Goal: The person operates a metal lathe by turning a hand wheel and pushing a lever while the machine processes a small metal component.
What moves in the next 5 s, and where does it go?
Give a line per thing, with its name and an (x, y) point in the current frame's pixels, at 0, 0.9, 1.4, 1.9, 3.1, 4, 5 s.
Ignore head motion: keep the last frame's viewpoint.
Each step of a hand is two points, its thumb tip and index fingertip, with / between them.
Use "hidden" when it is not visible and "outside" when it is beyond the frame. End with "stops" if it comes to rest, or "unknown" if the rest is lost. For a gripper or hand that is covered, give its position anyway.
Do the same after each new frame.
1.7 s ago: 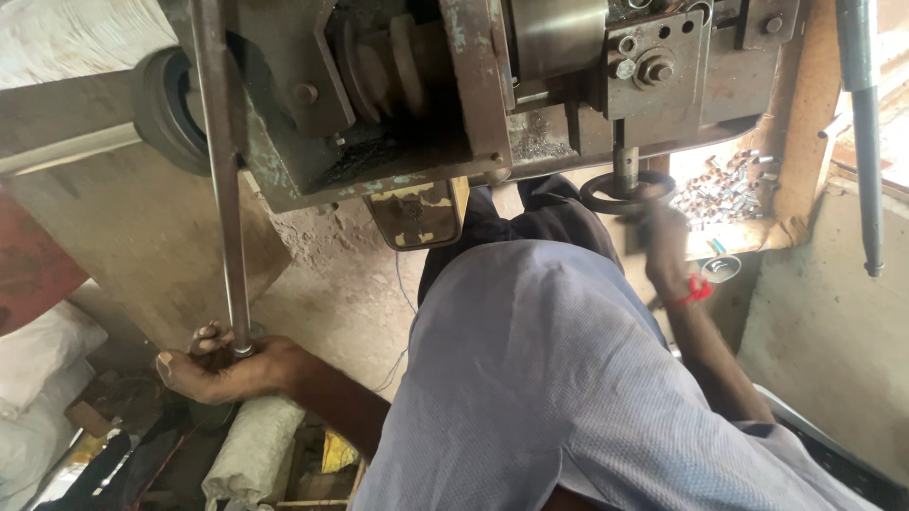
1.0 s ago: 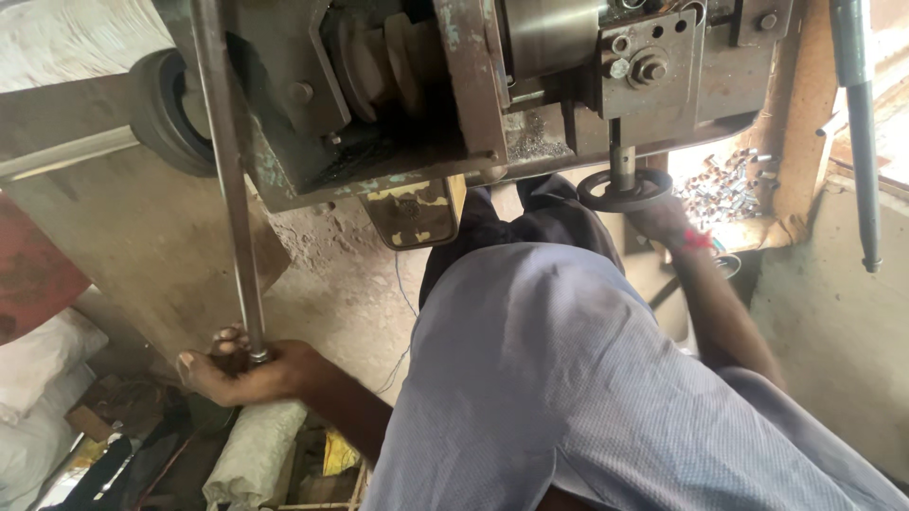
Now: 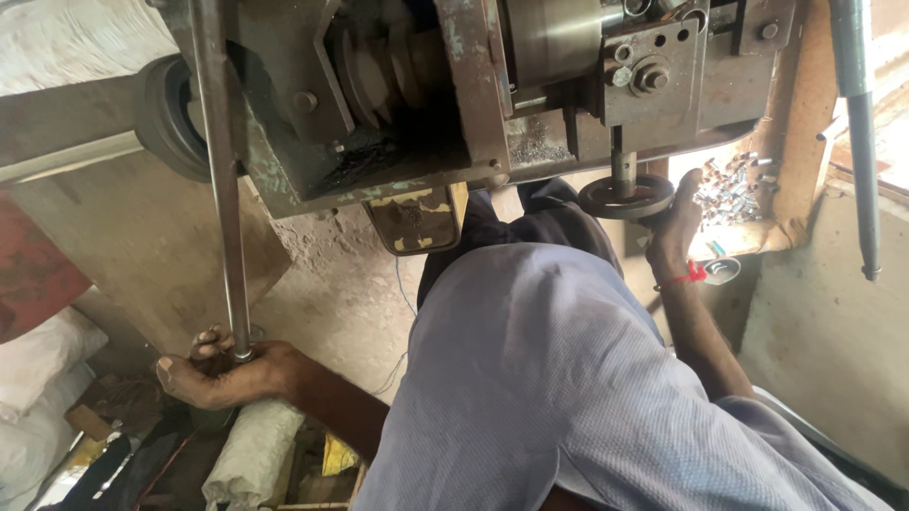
left hand: (164, 366)/(165, 352) (186, 358)/(168, 351) (221, 353)/(195, 362) (207, 353)/(185, 351) (167, 373)/(172, 359) (169, 372)/(176, 358) (225, 349)/(194, 363)
right hand: (703, 175)/(645, 180) (616, 196)/(616, 186) (618, 192)/(613, 173) (611, 224)/(600, 219) (634, 199)/(624, 191) (712, 174)/(648, 185) (603, 203)/(608, 202)

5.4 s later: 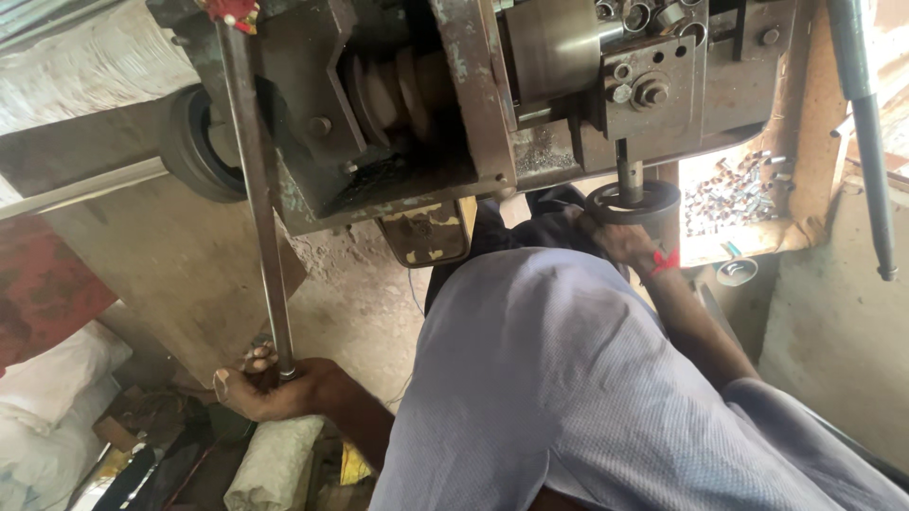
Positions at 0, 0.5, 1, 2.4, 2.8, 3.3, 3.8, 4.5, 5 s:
long steel lever with red cloth: (260, 193) (245, 190) (244, 192) (259, 187) (260, 192) (247, 191) (242, 188) stops
left hand: (262, 353)/(227, 375) (200, 382)/(206, 368) (197, 385)/(203, 368) (214, 376)/(213, 356) (267, 356)/(233, 371) (212, 380)/(213, 374) (198, 383)/(205, 370) stops
right hand: (582, 212)/(586, 201) (644, 212)/(631, 206) (696, 189)/(652, 193) (635, 232)/(621, 224) (613, 200)/(616, 189) (585, 212)/(585, 199) (606, 215)/(603, 205) (713, 177)/(654, 193) (711, 168)/(645, 182)

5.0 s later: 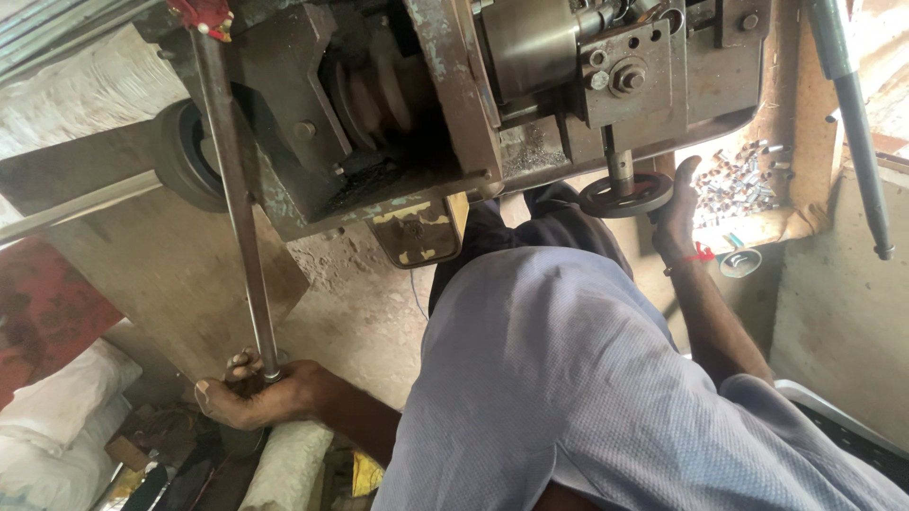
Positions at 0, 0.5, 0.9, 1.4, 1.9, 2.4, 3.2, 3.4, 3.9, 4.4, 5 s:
long steel lever with red cloth: (237, 196) (236, 196) (238, 195) (259, 199) (259, 198) (242, 198) (240, 195) (240, 196) (241, 194) (240, 192) (212, 206)
left hand: (202, 391)/(209, 376) (233, 371)/(204, 371) (236, 376)/(219, 375) (287, 362)/(258, 378) (275, 364)/(252, 375) (207, 396)/(211, 380) (208, 388)/(210, 378) (208, 392)/(209, 380) (209, 389)/(211, 378) (208, 388)/(212, 375) (200, 406)/(193, 388)
right hand: (702, 157)/(638, 176) (581, 204)/(576, 208) (587, 212)/(588, 208) (577, 212)/(579, 192) (582, 210)/(589, 193) (628, 227)/(617, 224) (711, 171)/(660, 202) (713, 163)/(659, 189) (708, 157)/(646, 174) (691, 181)/(641, 187) (591, 217)/(586, 206)

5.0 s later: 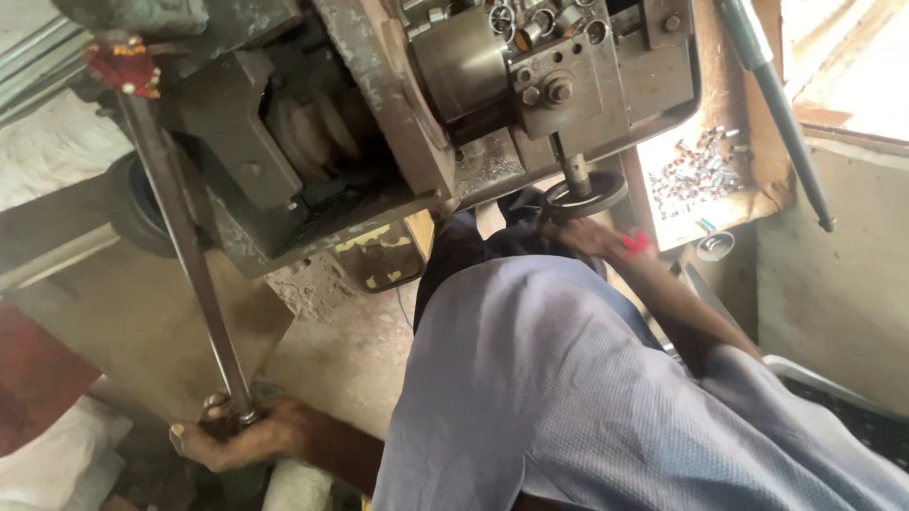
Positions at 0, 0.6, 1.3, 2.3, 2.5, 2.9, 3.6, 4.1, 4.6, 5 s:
black hand wheel: (584, 194) (595, 192) (599, 195) (599, 193) (598, 194) (596, 192) (598, 192) (601, 189) (598, 193) (601, 197)
long steel lever with red cloth: (185, 241) (209, 232) (212, 231) (205, 229) (204, 230) (204, 228) (224, 229) (207, 228) stops
left hand: (185, 439)/(178, 422) (197, 426)/(197, 418) (183, 426)/(191, 410) (183, 427)/(188, 409) (184, 427)/(188, 411) (191, 419)/(185, 411) (231, 414)/(221, 403) (194, 425)/(188, 417) (175, 431)/(183, 414) (181, 428)/(186, 409)
right hand: (563, 218)/(558, 207) (551, 216)/(548, 209) (627, 191)/(605, 193) (618, 187)/(615, 182) (617, 185)/(613, 177) (565, 218)/(556, 195) (575, 227)/(574, 226) (559, 220)/(556, 210) (597, 227)/(591, 219) (582, 215)/(571, 208)

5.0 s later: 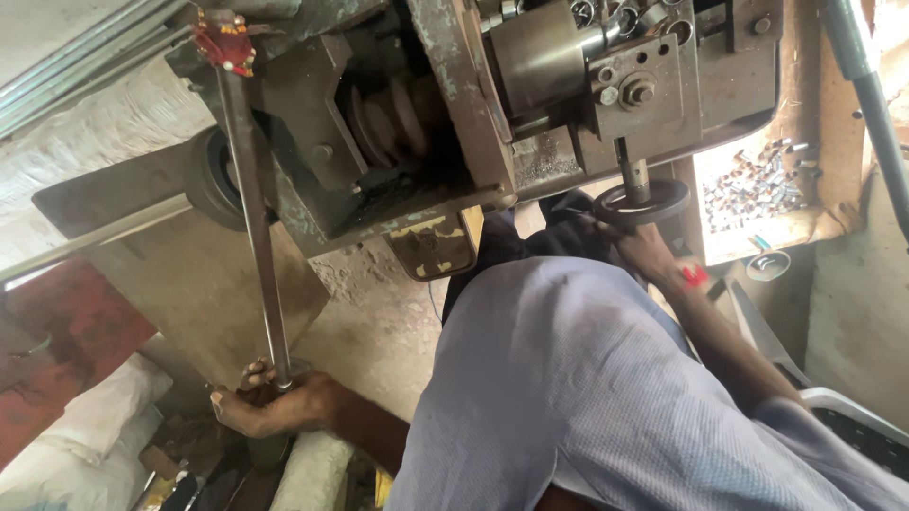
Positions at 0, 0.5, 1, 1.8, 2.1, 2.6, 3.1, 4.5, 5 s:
left hand: (217, 399)/(222, 382) (221, 399)/(227, 384) (222, 398)/(233, 384) (218, 396)/(227, 380) (222, 398)/(225, 381) (226, 396)/(220, 389) (211, 404)/(217, 384) (250, 386)/(221, 397) (209, 411)/(212, 390)
right hand: (619, 219)/(608, 211) (713, 179)/(666, 206) (725, 175)/(677, 212) (600, 210)/(596, 209) (624, 224)/(617, 213) (587, 220)/(584, 211) (632, 210)/(626, 211) (600, 222)/(600, 215) (624, 226)/(620, 214)

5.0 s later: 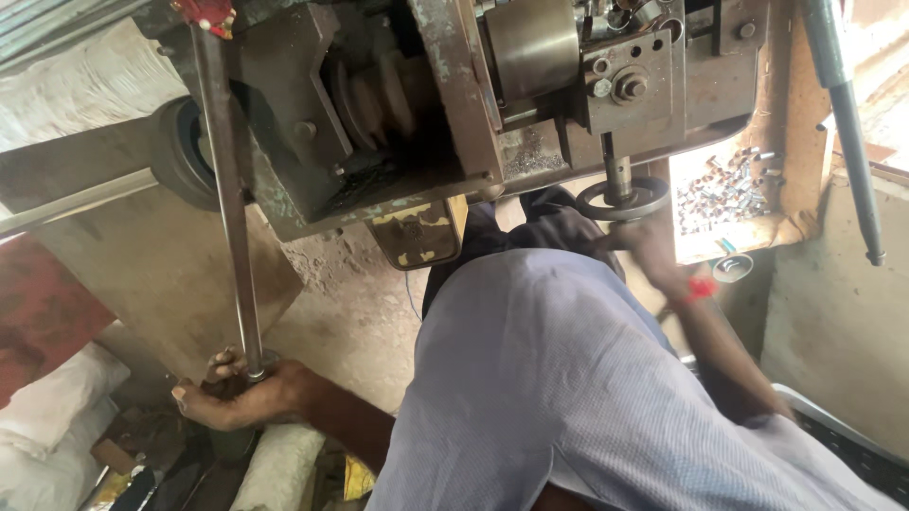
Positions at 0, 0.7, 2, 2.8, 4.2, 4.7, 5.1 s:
right hand: (613, 222)/(609, 210) (633, 212)/(622, 217) (647, 198)/(627, 200) (672, 184)/(641, 197) (600, 219)/(593, 213) (699, 182)/(651, 212) (706, 177)/(648, 192)

